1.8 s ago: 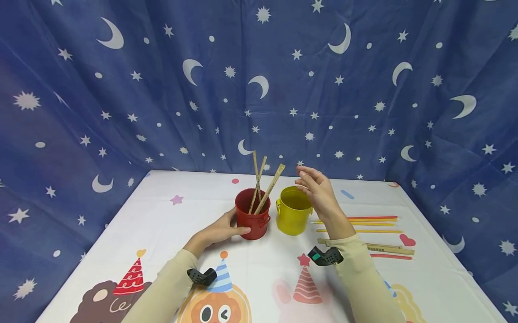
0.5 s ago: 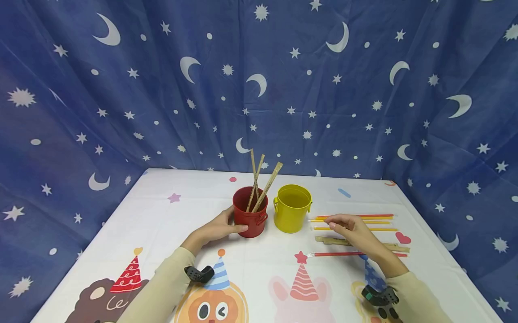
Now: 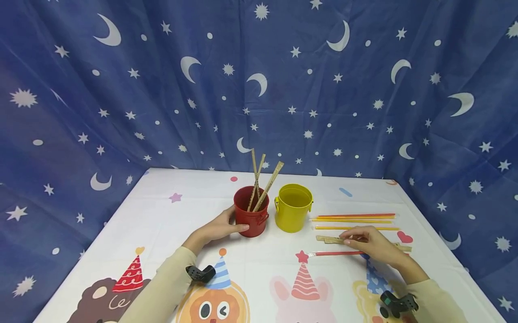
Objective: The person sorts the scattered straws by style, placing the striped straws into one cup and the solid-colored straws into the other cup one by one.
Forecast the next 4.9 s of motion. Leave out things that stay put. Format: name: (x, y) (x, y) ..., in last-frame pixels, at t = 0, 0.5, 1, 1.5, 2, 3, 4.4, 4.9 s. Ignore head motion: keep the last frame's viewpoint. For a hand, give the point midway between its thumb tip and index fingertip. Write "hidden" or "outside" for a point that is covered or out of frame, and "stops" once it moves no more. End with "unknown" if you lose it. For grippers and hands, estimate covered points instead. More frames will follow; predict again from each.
brown paper-wrapped straw: (367, 246) (368, 246) (368, 246) (367, 246) (363, 238) (338, 217) (308, 178) (302, 169)
right hand: (342, 239) (351, 243) (349, 245) (348, 243) (348, 234) (324, 211) (312, 169) (308, 160)

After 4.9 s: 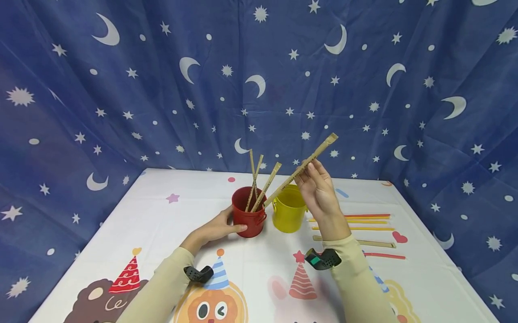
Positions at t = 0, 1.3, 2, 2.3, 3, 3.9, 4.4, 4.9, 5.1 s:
brown paper-wrapped straw: (300, 170) (272, 185) (266, 192) (270, 190) stops
right hand: (307, 161) (276, 178) (274, 183) (281, 180) (292, 177) (315, 202) (326, 216) (336, 230) (339, 236)

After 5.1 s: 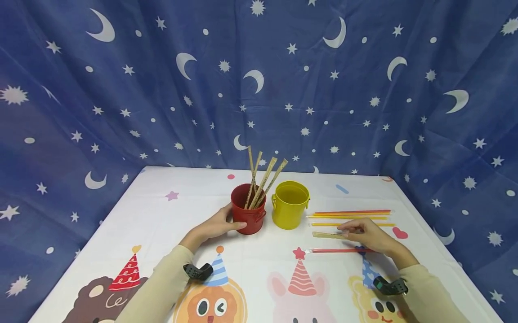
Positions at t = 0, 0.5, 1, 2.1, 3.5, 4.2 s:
brown paper-wrapped straw: (352, 237) (352, 237) (352, 238) (343, 222) (327, 195) (320, 178)
right hand: (339, 232) (338, 235) (339, 236) (335, 223) (324, 192) (318, 174)

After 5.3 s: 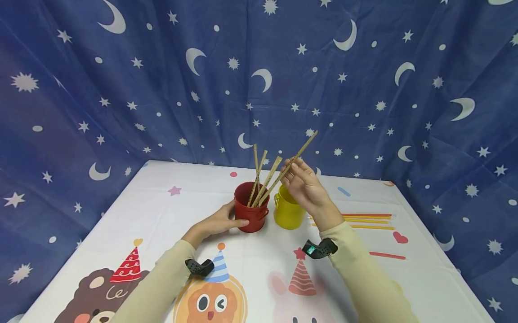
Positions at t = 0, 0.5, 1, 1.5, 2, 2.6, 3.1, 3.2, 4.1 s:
brown paper-wrapped straw: (288, 167) (272, 170) (264, 174) (259, 182) stops
right hand: (290, 163) (274, 163) (263, 166) (260, 167) (269, 166) (279, 170) (297, 178) (301, 180) (321, 186)

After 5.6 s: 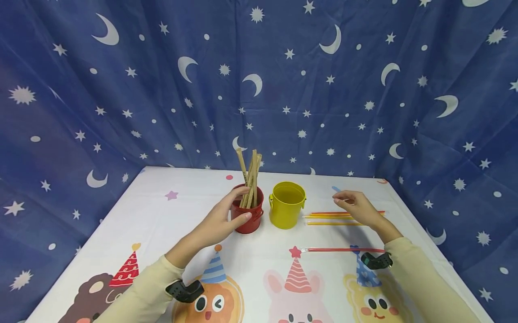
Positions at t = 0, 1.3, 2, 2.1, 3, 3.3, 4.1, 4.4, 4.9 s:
left hand: (250, 202) (281, 207) stops
right hand: (332, 199) (334, 195) (328, 205) (328, 206) (336, 210) (336, 211) (332, 213) (331, 213) (332, 206)

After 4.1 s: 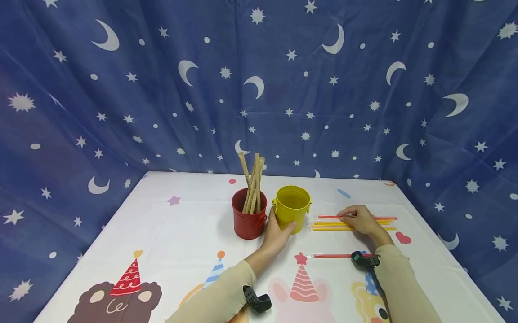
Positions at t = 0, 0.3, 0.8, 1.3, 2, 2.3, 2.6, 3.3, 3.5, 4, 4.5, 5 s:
red straw: (357, 217) (356, 216) (356, 211) (350, 190) (350, 175) (358, 172) (369, 169) (338, 178) (328, 183) (324, 185) stops
right hand: (338, 217) (336, 217) (338, 210) (343, 188) (347, 173) (360, 168) (374, 163) (340, 173) (330, 179) (326, 182) (322, 185) (321, 188)

